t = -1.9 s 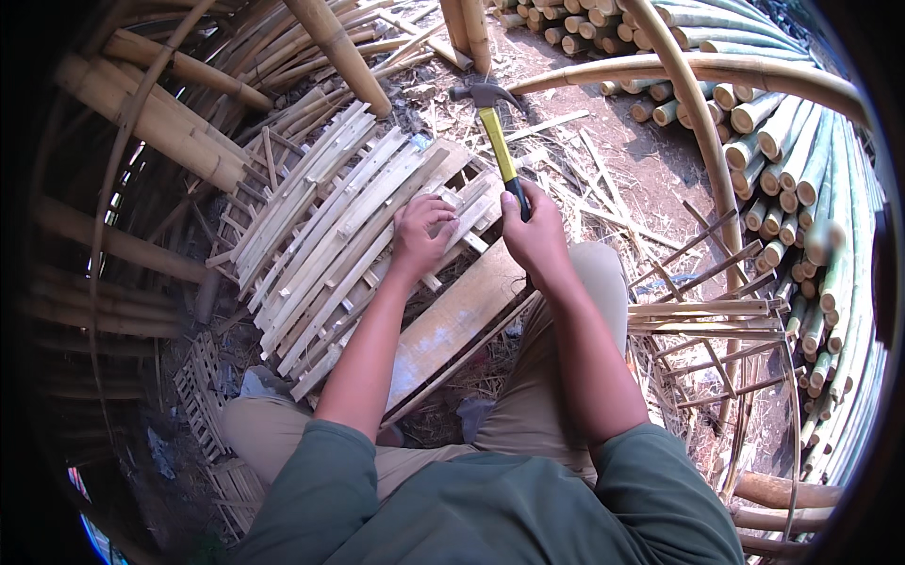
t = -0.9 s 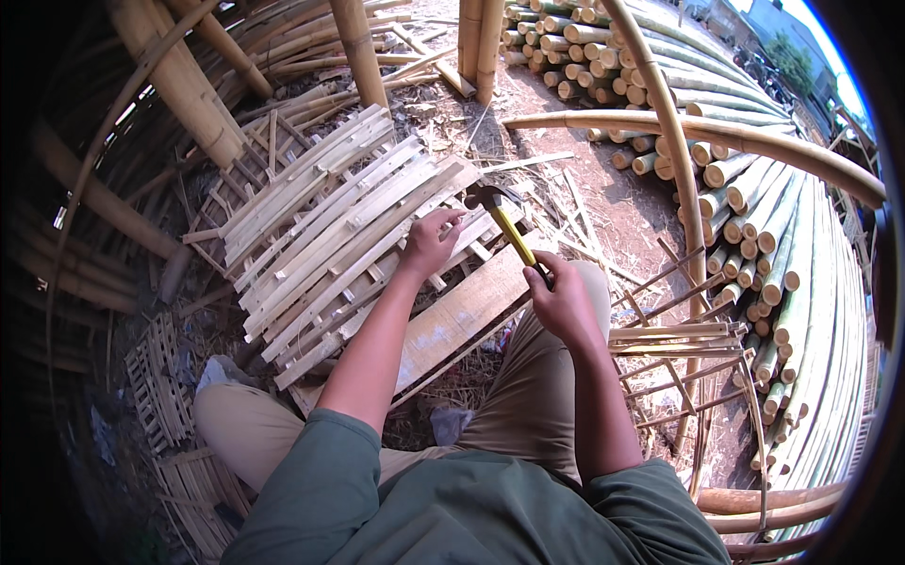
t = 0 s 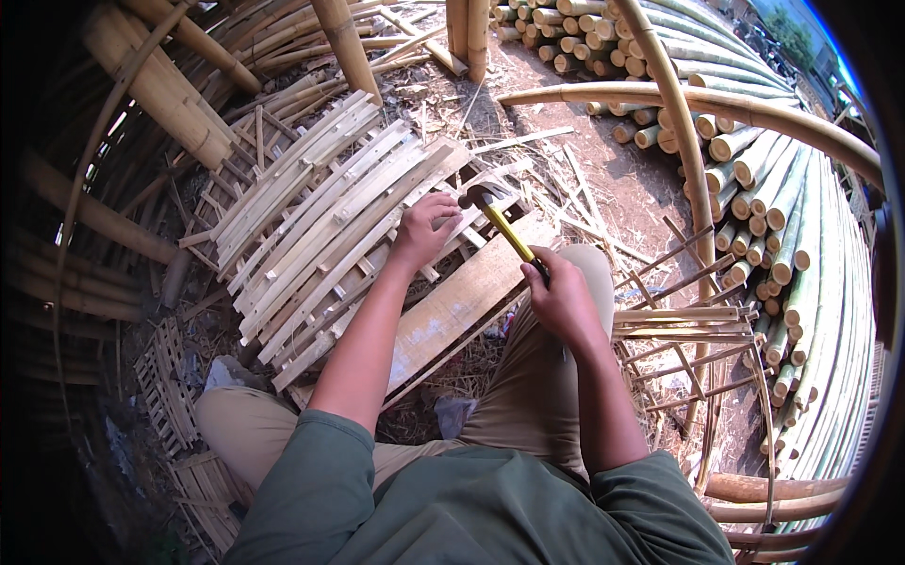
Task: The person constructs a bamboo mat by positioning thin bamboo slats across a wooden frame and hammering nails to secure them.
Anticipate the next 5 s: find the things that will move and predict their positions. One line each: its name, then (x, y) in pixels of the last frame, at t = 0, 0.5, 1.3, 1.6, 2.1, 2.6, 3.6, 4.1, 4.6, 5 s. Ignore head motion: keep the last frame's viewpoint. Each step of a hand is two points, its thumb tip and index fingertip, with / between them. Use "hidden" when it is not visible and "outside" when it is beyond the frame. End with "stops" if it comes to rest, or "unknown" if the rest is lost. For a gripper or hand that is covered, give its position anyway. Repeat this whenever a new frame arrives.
claw hammer with yellow and black handle: (509, 234) (506, 233) (493, 227) (494, 224) (495, 240) (494, 217) (490, 154) (477, 160) (486, 160) (491, 163)
left hand: (460, 219)/(458, 212) (461, 219)/(457, 211) (462, 220)/(460, 212) (462, 220)/(461, 209) (464, 227)/(465, 218) (460, 224)/(461, 218) (461, 227)/(460, 222) (452, 227)/(450, 216) (405, 231)/(406, 221) (334, 287)/(303, 251)
right hand: (528, 265)/(533, 255) (527, 264)/(538, 276) (512, 266)/(527, 278) (511, 262)/(525, 273) (517, 270)/(531, 279) (515, 257)/(529, 267) (491, 173)/(501, 189) (480, 187)/(485, 187) (491, 193)/(493, 195) (485, 199)/(497, 197)

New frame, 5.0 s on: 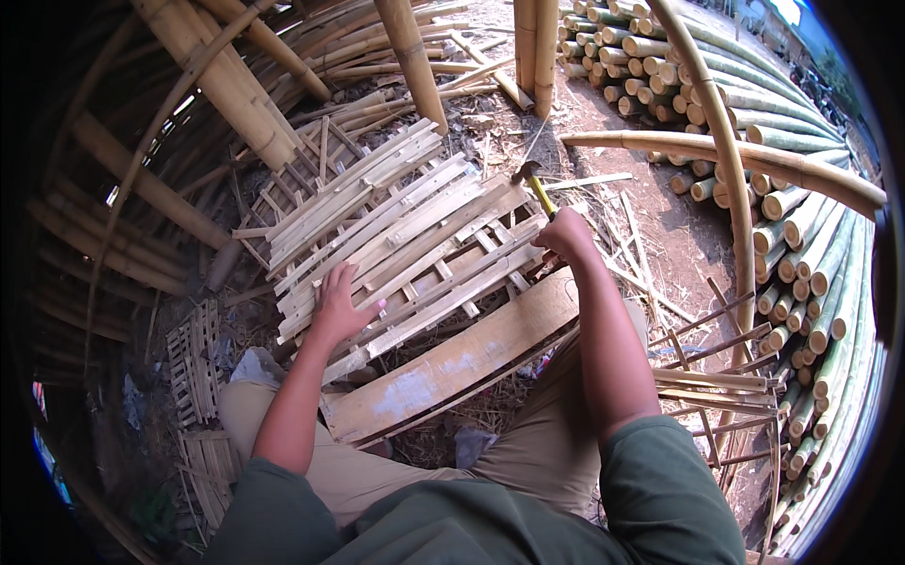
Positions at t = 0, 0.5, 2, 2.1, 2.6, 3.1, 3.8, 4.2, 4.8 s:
claw hammer with yellow and black handle: (547, 206) (551, 210) (548, 212) (540, 215) (547, 288) (544, 301) (545, 296) (552, 270) (538, 293)
left hand: (378, 304)/(354, 265) (387, 305)/(361, 262) (489, 257)/(475, 223) (480, 257)/(466, 223) (466, 251)/(443, 216) stops
right hand: (537, 241)/(550, 241) (533, 244)/(548, 243) (548, 230)/(558, 250) (541, 241)/(551, 260) (554, 323)/(564, 335) (554, 331)/(563, 345) (553, 329)/(564, 342) (558, 310)/(570, 323) (542, 327)/(557, 336)

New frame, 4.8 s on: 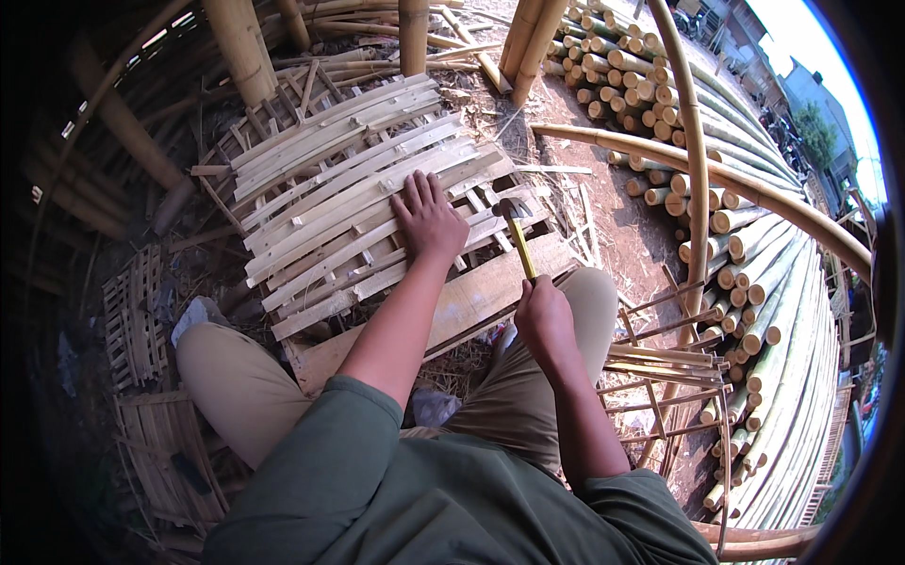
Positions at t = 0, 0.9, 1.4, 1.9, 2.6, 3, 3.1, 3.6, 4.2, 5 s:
claw hammer with yellow and black handle: (523, 251) (525, 252) (517, 256) (527, 250) (524, 239) (606, 181) (559, 215) (517, 251) (520, 247) (511, 250)
right hand: (526, 283)/(536, 294) (524, 284)/(534, 294) (522, 285)/(531, 293) (530, 279)/(539, 291) (525, 271)/(534, 284) (577, 222)/(577, 242) (546, 254)/(552, 268) (520, 278)/(530, 288) (522, 279)/(532, 291) (512, 286)/(522, 296)

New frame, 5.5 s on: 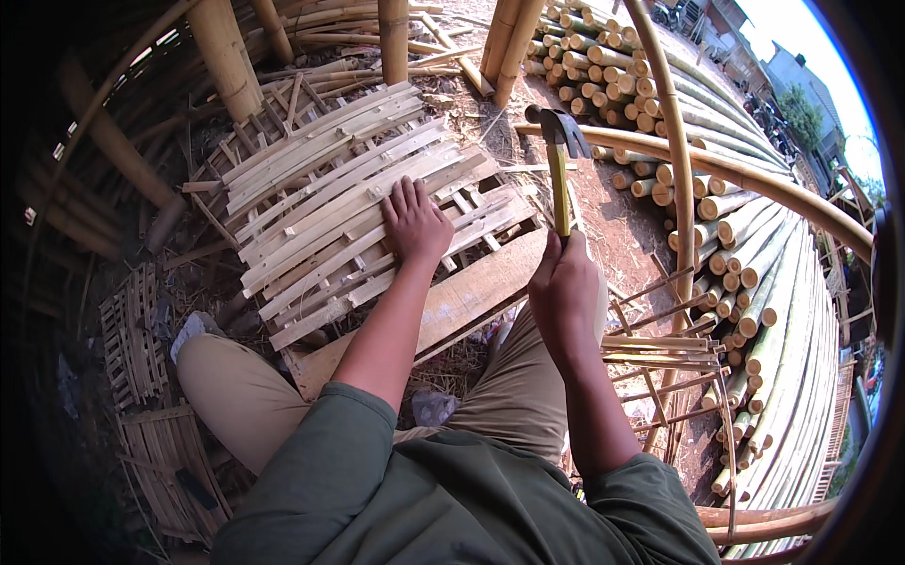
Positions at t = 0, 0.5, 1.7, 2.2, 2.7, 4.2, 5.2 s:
claw hammer with yellow and black handle: (560, 195) (529, 173) (557, 172) (554, 174) (529, 178) (491, 160) (506, 179)
bamboo slat mat panel: (361, 208) (376, 207) (358, 183) (373, 192) (375, 195) (363, 193) (362, 195)
right hand: (544, 246)/(552, 264) (524, 202)/(528, 221) (550, 183)/(542, 198) (548, 186)/(543, 202) (526, 194)/(525, 212) (488, 196)/(493, 197) (491, 206)/(502, 213)

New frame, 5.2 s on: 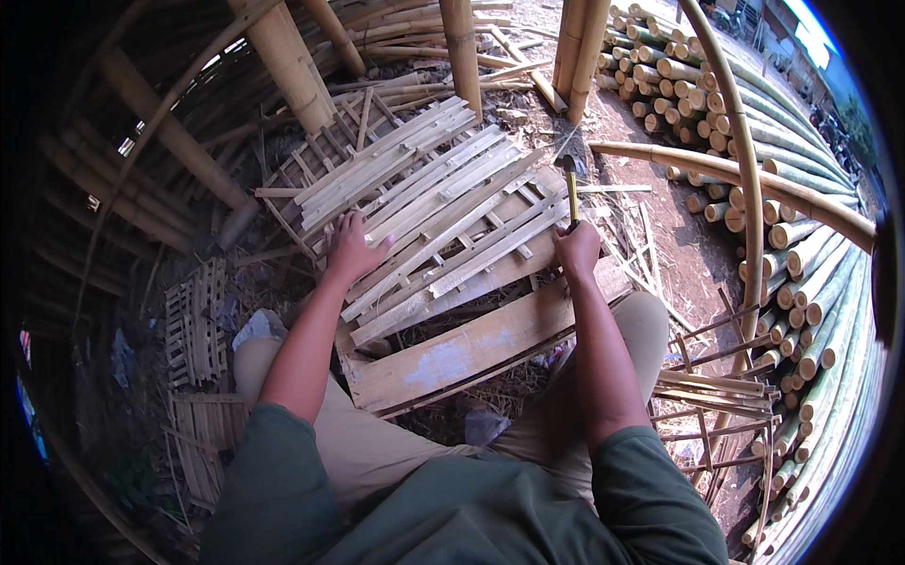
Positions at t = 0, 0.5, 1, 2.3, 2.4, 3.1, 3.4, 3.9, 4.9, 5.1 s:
claw hammer with yellow and black handle: (573, 202) (575, 199) (582, 193) (582, 201) (582, 197) (605, 139) (558, 222) (584, 186) (607, 156) (567, 231)
left hand: (392, 240)/(360, 215) (387, 225)/(356, 201) (378, 214)/(348, 210) (511, 224)/(479, 194) (510, 224)/(478, 194) (503, 221)/(480, 194) stops
right hand: (557, 230)/(568, 237) (564, 229)/(571, 233) (570, 224)/(574, 226) (563, 213)/(578, 232) (572, 209)/(581, 229) (602, 180)/(607, 202) (559, 246)/(567, 261) (584, 215)/(590, 238) (596, 194)/(600, 214) (566, 244)/(574, 258)

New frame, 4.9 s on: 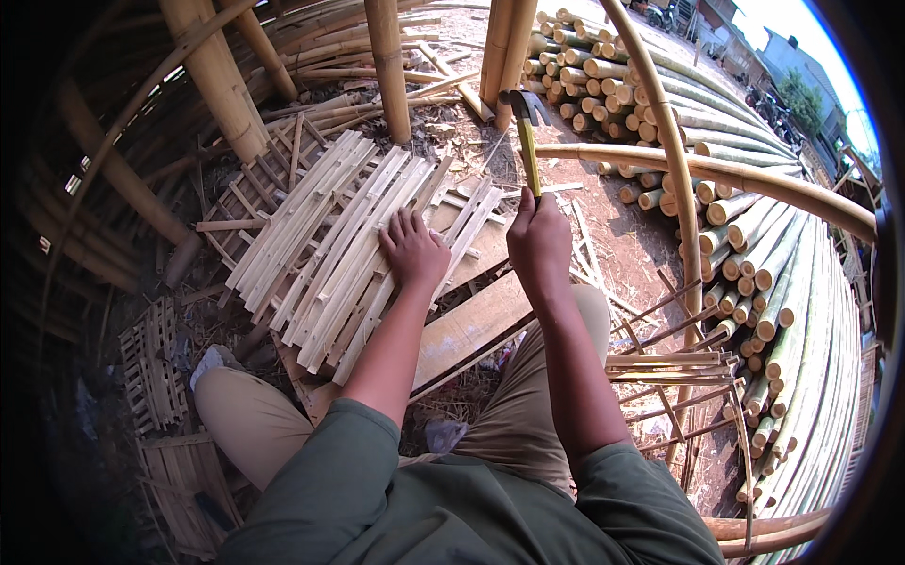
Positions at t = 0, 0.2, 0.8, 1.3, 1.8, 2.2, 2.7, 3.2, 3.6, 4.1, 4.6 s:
claw hammer with yellow and black handle: (530, 160) (499, 236) (512, 191) (523, 227) (536, 203) (499, 235) (470, 240) stops
left hand: (429, 232)/(411, 210) (431, 233)/(415, 210) (429, 232)/(410, 208) (426, 232)/(408, 208) (425, 233)/(408, 209) (425, 232)/(406, 208) (417, 232)/(397, 207) (386, 332)/(378, 285) (396, 361)/(387, 313) (395, 362)/(389, 317) (389, 357)/(380, 309)
right hand: (522, 197)/(528, 216) (499, 248)/(509, 261) (513, 221)/(521, 242) (518, 250)/(522, 269) (523, 233)/(525, 250) (497, 260)/(507, 274) (471, 255)/(487, 259) (474, 255)/(490, 250) (438, 414)/(451, 416) (439, 449)/(448, 444) (442, 447)/(451, 441)

